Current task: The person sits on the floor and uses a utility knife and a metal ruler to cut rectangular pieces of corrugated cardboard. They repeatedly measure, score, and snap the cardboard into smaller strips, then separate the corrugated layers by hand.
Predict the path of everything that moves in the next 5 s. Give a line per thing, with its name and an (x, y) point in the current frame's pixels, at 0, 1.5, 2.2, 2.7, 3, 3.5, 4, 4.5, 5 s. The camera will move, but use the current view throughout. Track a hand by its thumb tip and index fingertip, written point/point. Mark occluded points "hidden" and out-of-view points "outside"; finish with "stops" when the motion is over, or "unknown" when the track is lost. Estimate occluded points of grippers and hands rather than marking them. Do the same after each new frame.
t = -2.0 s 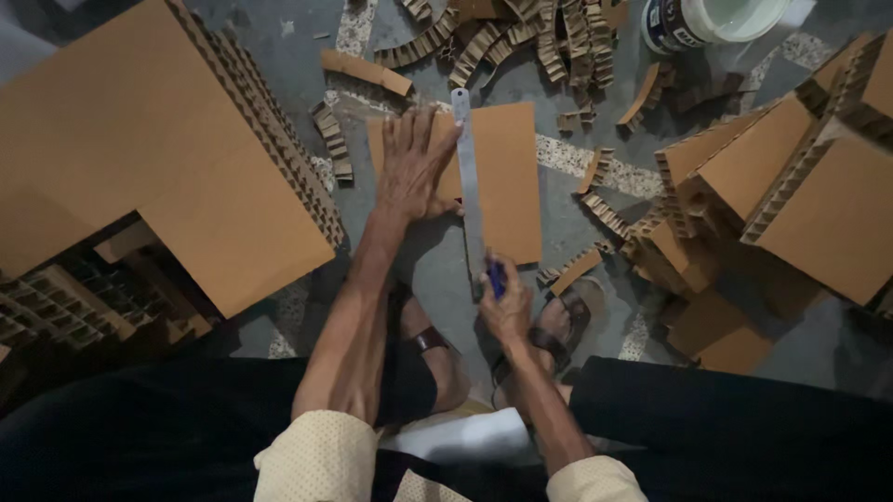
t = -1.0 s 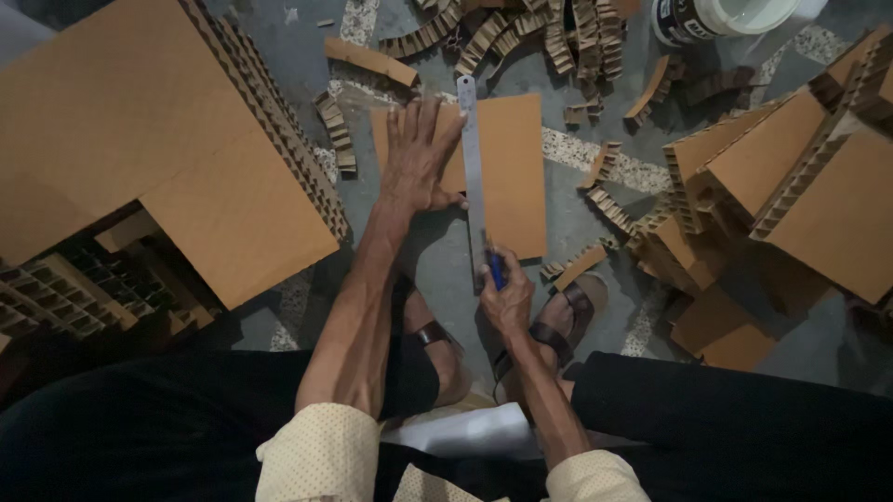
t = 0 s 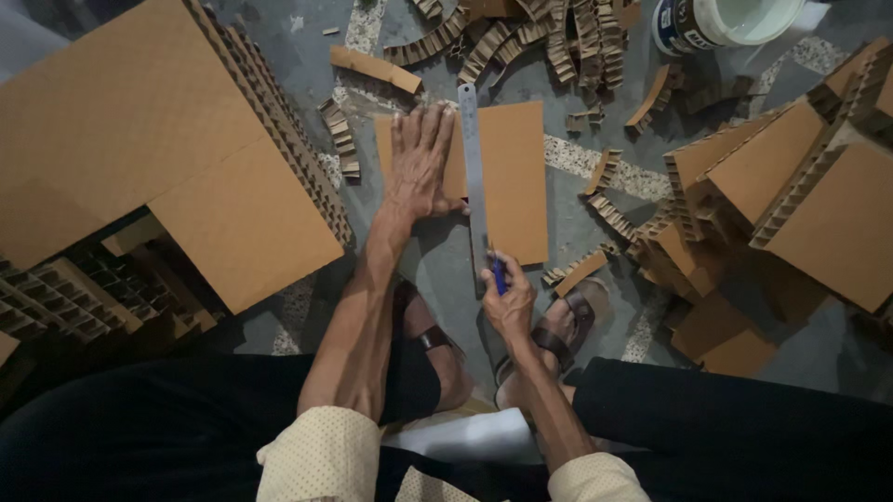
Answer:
blue utility knife: (498, 275) (499, 273) (499, 275) (498, 274) (497, 274) (498, 274) (492, 271) (485, 176) (481, 149)
left hand: (462, 217)/(446, 110) (462, 217)/(470, 122) (458, 218)/(466, 127) (460, 218)/(467, 125) (459, 219)/(467, 125) (459, 219)/(468, 125) (467, 214)/(465, 120) (462, 213)/(457, 121) (447, 197)/(458, 123)
right hand: (486, 272)/(496, 254) (487, 270)/(496, 251) (485, 270)/(495, 252) (485, 271)/(494, 254) (484, 270)/(493, 253) (483, 271)/(494, 254) (485, 272)/(491, 254) (482, 181)/(493, 154) (478, 147)/(484, 124)

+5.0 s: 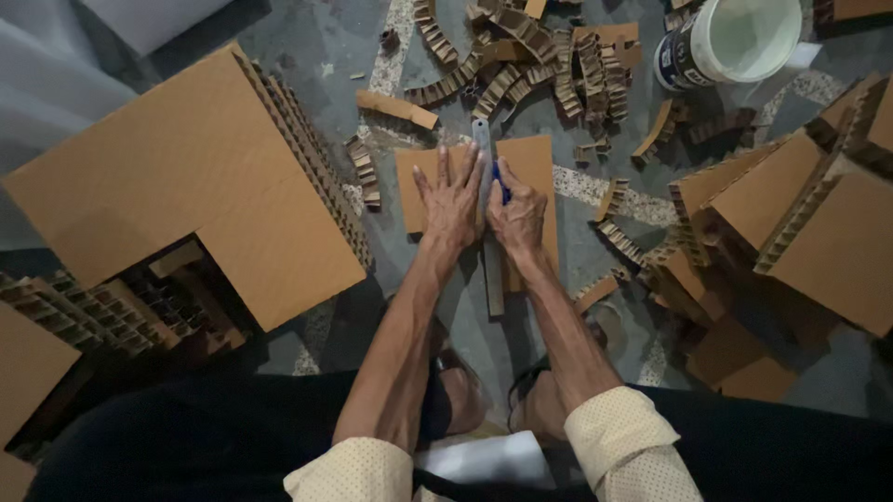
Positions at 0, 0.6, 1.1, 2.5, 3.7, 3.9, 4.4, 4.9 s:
metal ruler: (488, 216) (489, 211) (489, 209) (532, 200) (515, 178) stops
blue utility knife: (501, 181) (498, 173) (508, 269) (576, 284) (503, 169) (502, 161) (501, 166) (511, 229)
left hand: (469, 225)/(478, 158) (471, 222)/(479, 149) (484, 235)/(477, 149) (472, 237)/(468, 155) (478, 228)/(469, 151) stops
right hand: (497, 180)/(503, 159) (497, 175)/(497, 153) (509, 269)/(506, 248) (556, 282)/(583, 280) (500, 176)/(504, 150) (505, 174)/(502, 158) (503, 175)/(506, 154) (513, 238)/(519, 224)

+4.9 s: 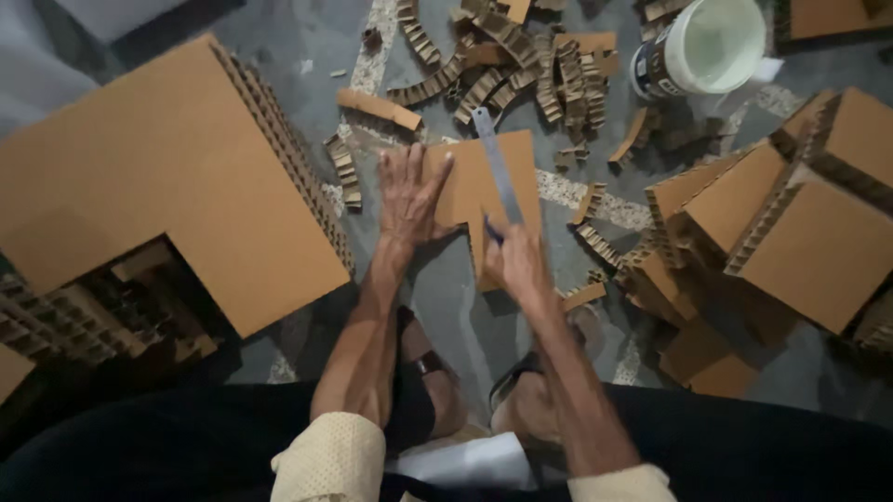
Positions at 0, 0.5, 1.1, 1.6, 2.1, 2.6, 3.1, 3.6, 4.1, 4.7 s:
small L-shaped cardboard piece: (480, 192) (480, 193) (484, 191) (485, 192) (482, 191) (471, 190) (469, 185) (478, 186) (474, 188) (459, 188)
blue utility knife: (493, 233) (500, 295) (501, 312) (495, 318) (510, 300) (485, 181) (480, 169) (494, 276) (489, 231) (465, 181)
left hand: (456, 228)/(449, 154) (462, 227)/(450, 151) (458, 228)/(451, 152) (461, 226)/(452, 151) (465, 229)/(449, 153) (456, 225)/(448, 151) (453, 224)/(448, 147) (463, 222)/(445, 146) (459, 227)/(427, 143) (454, 216)/(427, 145)
right hand: (495, 242)/(501, 227) (501, 309)/(502, 281) (504, 319)/(508, 300) (494, 324)/(497, 299) (508, 311)/(515, 281) (481, 187)/(489, 159) (484, 176)/(482, 164) (503, 283)/(495, 261) (487, 242)/(489, 212) (463, 188)/(471, 159)

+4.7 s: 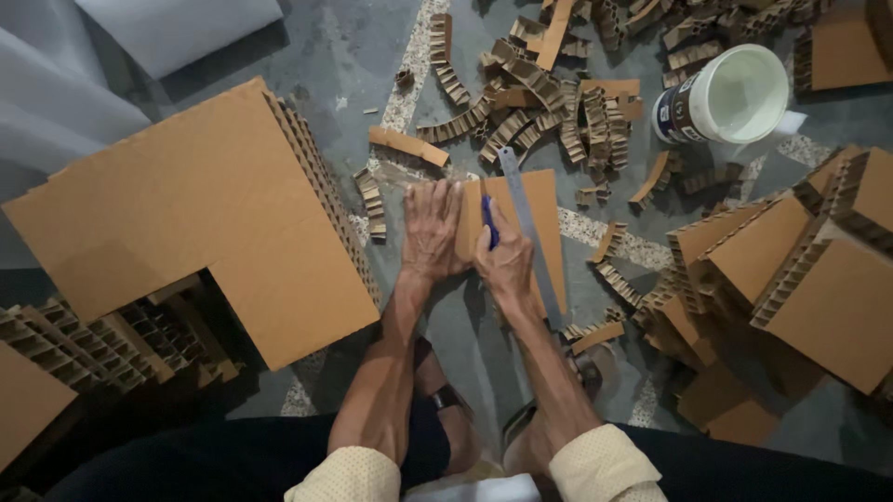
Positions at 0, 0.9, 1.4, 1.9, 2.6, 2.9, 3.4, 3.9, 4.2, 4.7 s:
small L-shaped cardboard piece: (481, 227) (499, 231) (496, 237) (504, 259) (498, 263) stops
metal ruler: (532, 240) (532, 240) (541, 258) (522, 249) (529, 237) (527, 226) stops
blue utility knife: (490, 222) (525, 310) (554, 313) (530, 343) (560, 324) (526, 266) (524, 257) (521, 257) (523, 296) (533, 321)
left hand: (475, 254)/(453, 186) (475, 271)/(453, 185) (479, 281)/(456, 194) (504, 322)/(435, 280) (482, 339)/(500, 279) (489, 348)/(500, 282) (490, 354)/(498, 280) (506, 371)/(499, 279) (505, 361)/(503, 279) (509, 378)/(498, 285)
right hand: (487, 229)/(495, 201) (522, 324)/(529, 299) (537, 319)/(560, 312) (515, 323)/(512, 327) (550, 315)/(567, 303) (523, 268)/(532, 246) (520, 258)/(526, 239) (520, 258)/(520, 250) (521, 300)/(522, 286) (538, 332)/(541, 315)

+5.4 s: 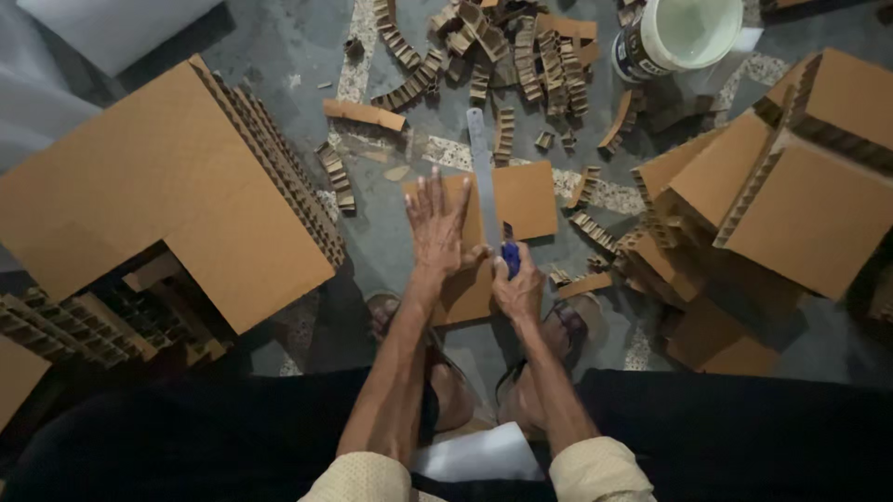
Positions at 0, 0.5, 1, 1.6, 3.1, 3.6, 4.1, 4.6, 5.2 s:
blue utility knife: (511, 257) (510, 257) (510, 256) (511, 255) (508, 257) (512, 227) (512, 259) stops
right hand: (500, 259)/(509, 246) (499, 255)/(508, 244) (500, 256)/(507, 243) (501, 256)/(507, 245) (496, 256)/(503, 244) (505, 231)/(512, 212) (498, 261)/(506, 255) stops

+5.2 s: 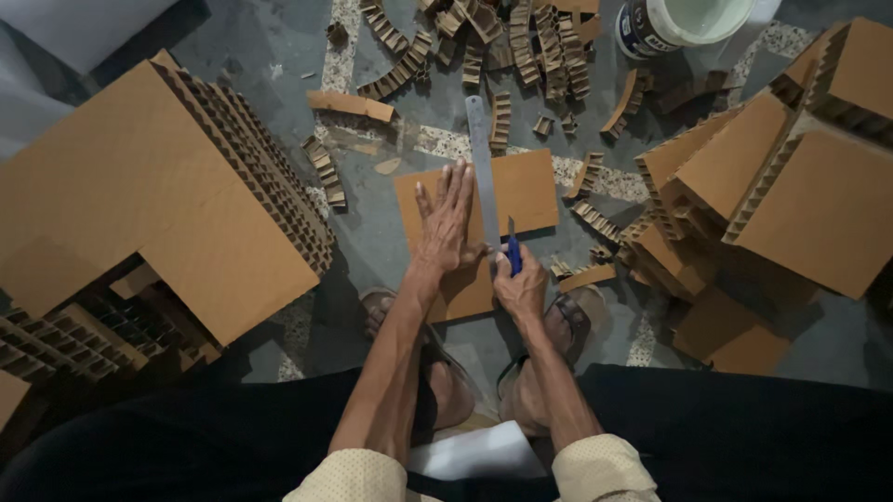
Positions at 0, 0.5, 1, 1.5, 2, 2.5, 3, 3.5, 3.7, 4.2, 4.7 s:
metal ruler: (486, 183) (483, 182) (482, 181) (481, 184) (478, 180) (476, 178) (476, 181) (482, 189) (490, 188) (532, 162) (532, 162)
blue utility knife: (513, 252) (514, 252) (513, 251) (508, 210) (490, 194) (491, 191) (496, 223) (510, 258) (525, 255) (514, 222) (499, 200)
left hand: (485, 255)/(464, 168) (484, 254)/(464, 168) (482, 252)/(479, 176) (478, 252)/(472, 181) (468, 239)/(474, 172) (467, 236)/(473, 169) (474, 243)/(468, 173) (475, 244)/(475, 176) (485, 251)/(477, 186) (479, 310)/(473, 221) (466, 293)/(474, 223)
right hand: (503, 256)/(509, 250) (502, 255)/(507, 249) (500, 254)/(506, 249) (505, 216)/(512, 193) (493, 197)/(494, 171) (491, 193)/(492, 168) (497, 225)/(494, 199) (504, 265)/(515, 249) (510, 260)/(523, 249) (514, 228)/(524, 201) (499, 201)/(501, 177)

